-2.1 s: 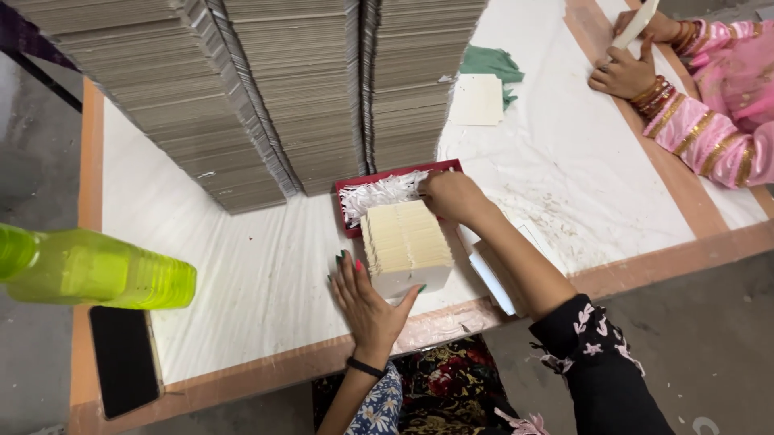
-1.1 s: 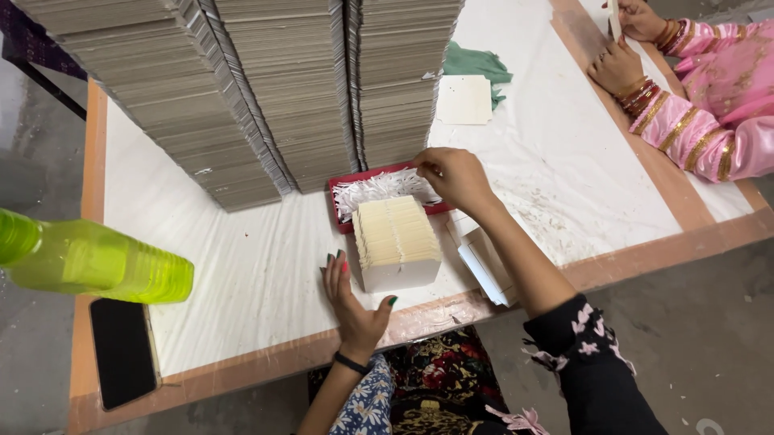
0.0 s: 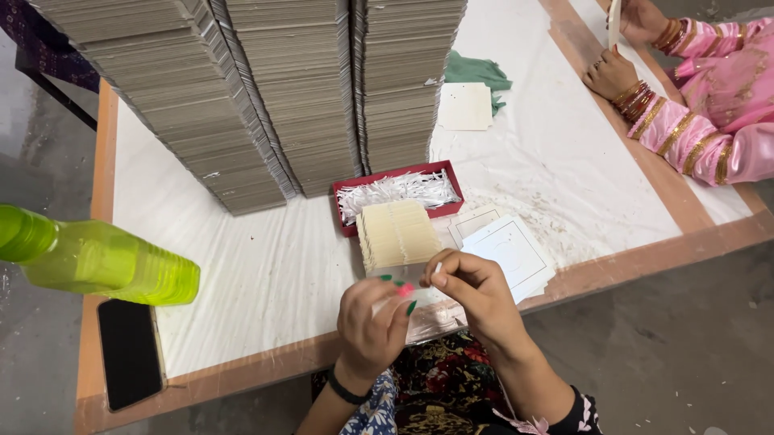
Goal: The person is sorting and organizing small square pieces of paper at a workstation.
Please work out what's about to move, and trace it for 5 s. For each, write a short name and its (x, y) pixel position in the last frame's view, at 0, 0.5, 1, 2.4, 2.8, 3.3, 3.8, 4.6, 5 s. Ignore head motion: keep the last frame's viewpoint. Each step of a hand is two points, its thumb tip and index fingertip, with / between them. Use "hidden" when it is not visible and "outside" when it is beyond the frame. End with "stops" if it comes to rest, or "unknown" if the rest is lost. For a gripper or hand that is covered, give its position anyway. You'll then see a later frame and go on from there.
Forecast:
short white ribbon piece: (437, 268) (429, 287) (428, 292) (423, 305) (415, 304) (420, 296) (427, 302) (422, 297) (470, 199)
left hand: (413, 304)/(401, 296) (429, 321)/(431, 319) (435, 316)/(435, 312) (413, 309)/(399, 271) (414, 307)/(395, 260) (420, 308)/(416, 285) (421, 301)/(418, 296) (419, 292)/(410, 292) (395, 281)/(391, 265)
right hand: (437, 276)/(434, 283) (432, 293)/(435, 302) (431, 291)/(433, 300) (418, 323)/(415, 311) (418, 318)/(419, 308) (424, 307)/(428, 301) (423, 311)/(432, 304) (422, 307)/(426, 305) (474, 199)/(482, 196)

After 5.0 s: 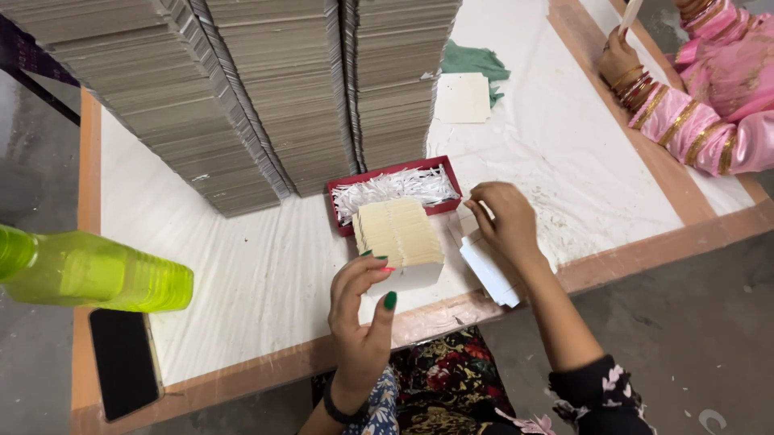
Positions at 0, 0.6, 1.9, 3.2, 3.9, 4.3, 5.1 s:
short white ribbon piece: (466, 201) (467, 204) (411, 320) (429, 308) (430, 309) (430, 309) (423, 322)
square paper card with punched holes: hidden hidden (431, 294) (422, 304) (425, 296) (405, 273) (387, 272)
left hand: (392, 290)/(387, 274) (376, 300)/(376, 287) (399, 319)/(394, 308) (390, 332)/(376, 321) (406, 340)/(395, 343) (418, 351)/(403, 349) (408, 315)/(399, 309)
right hand: (470, 201)/(477, 198) (466, 205)/(475, 208) (415, 324)/(424, 320) (433, 314)/(439, 310) (438, 318)/(441, 316) (440, 318)/(431, 311) (425, 327)/(424, 315)

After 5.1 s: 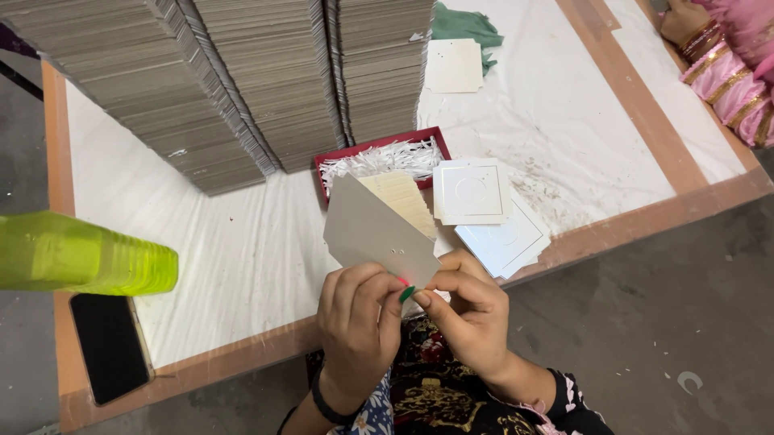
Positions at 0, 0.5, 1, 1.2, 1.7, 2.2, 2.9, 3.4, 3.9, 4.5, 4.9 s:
square paper card with punched holes: (379, 239) (404, 274) (404, 278) (383, 281) (374, 275) (371, 272) (368, 275) (392, 259) (393, 256) (389, 256) (400, 254)
left hand: (401, 284)/(392, 277) (391, 293)/(383, 288) (407, 299)/(401, 295) (398, 303)/(385, 299) (396, 306)/(387, 298) (395, 306)/(387, 298) (394, 306)/(383, 302) (398, 286)/(400, 279) (401, 285)/(349, 257) (393, 270)/(340, 238) (396, 267)/(335, 235)
right hand: (419, 296)/(418, 284) (418, 299)/(414, 290) (418, 303)/(417, 300) (409, 329)/(407, 302) (406, 318)/(408, 303) (406, 316)/(407, 304) (404, 315)/(405, 302) (421, 275)/(420, 269) (419, 264)/(421, 255) (404, 246)/(400, 238) (400, 171)/(398, 164)

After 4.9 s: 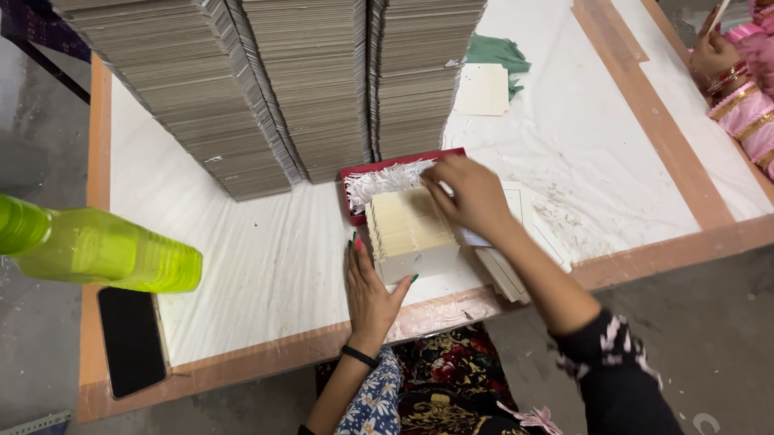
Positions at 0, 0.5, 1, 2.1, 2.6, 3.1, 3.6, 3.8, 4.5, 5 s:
short white ribbon piece: hidden hidden hidden hidden (422, 146) (432, 262) (502, 104) hidden hidden hidden
left hand: (413, 279)/(357, 242) (413, 280)/(356, 239) (410, 278)/(360, 241) (408, 278)/(367, 243) (370, 277)/(335, 250) (421, 276)/(409, 249) (347, 279)/(339, 262) (344, 278)/(338, 261) stops
right hand: (427, 184)/(426, 177) (419, 184)/(418, 173) (427, 176)/(421, 173) (430, 177)/(421, 172) (428, 154)/(418, 147) (442, 243)/(433, 218) (499, 103)/(499, 94) (462, 151)/(456, 140) (434, 173)/(430, 169) (440, 155)/(435, 157)

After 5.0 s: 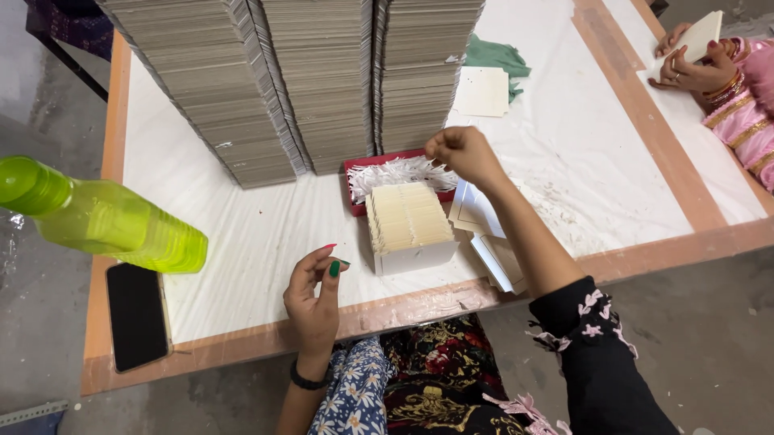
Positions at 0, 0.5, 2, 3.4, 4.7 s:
left hand: (335, 266)/(330, 249) (343, 267)/(337, 250) (360, 259)/(354, 239) (351, 266)/(347, 248) (346, 265)/(341, 248)
right hand: (435, 152)/(430, 154) (431, 179)/(425, 173) (439, 155)/(437, 154) (442, 145)/(448, 148) (435, 171)/(432, 169)

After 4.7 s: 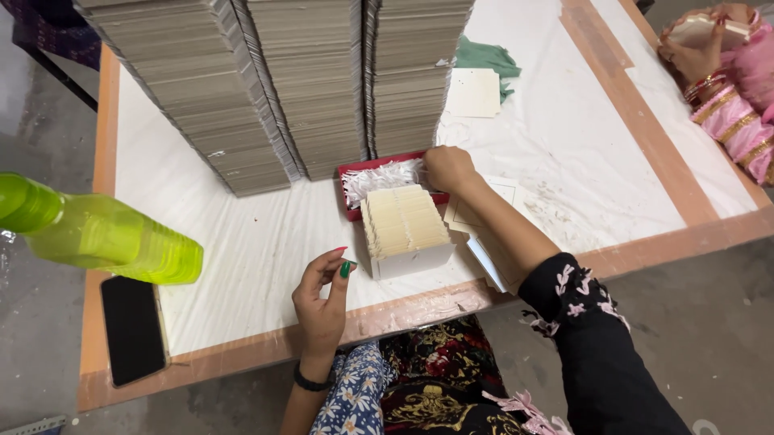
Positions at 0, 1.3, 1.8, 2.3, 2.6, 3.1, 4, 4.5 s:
short white ribbon piece: hidden (437, 138) (420, 285) (429, 294) (428, 293) (434, 345) (440, 303) (443, 290)
left hand: (346, 267)/(341, 250) (344, 255)/(341, 236) (388, 292)/(385, 260) (420, 288)/(423, 279) (405, 290)/(412, 280) (418, 325)/(423, 316) (432, 295)/(437, 288) (433, 291)/(439, 280)
right hand: (434, 173)/(430, 171) (444, 149)/(441, 154) (429, 283)/(429, 286) (438, 305)/(431, 302) (463, 308)/(445, 297) (430, 344)/(431, 339) (437, 320)/(435, 312) (441, 303)/(449, 291)

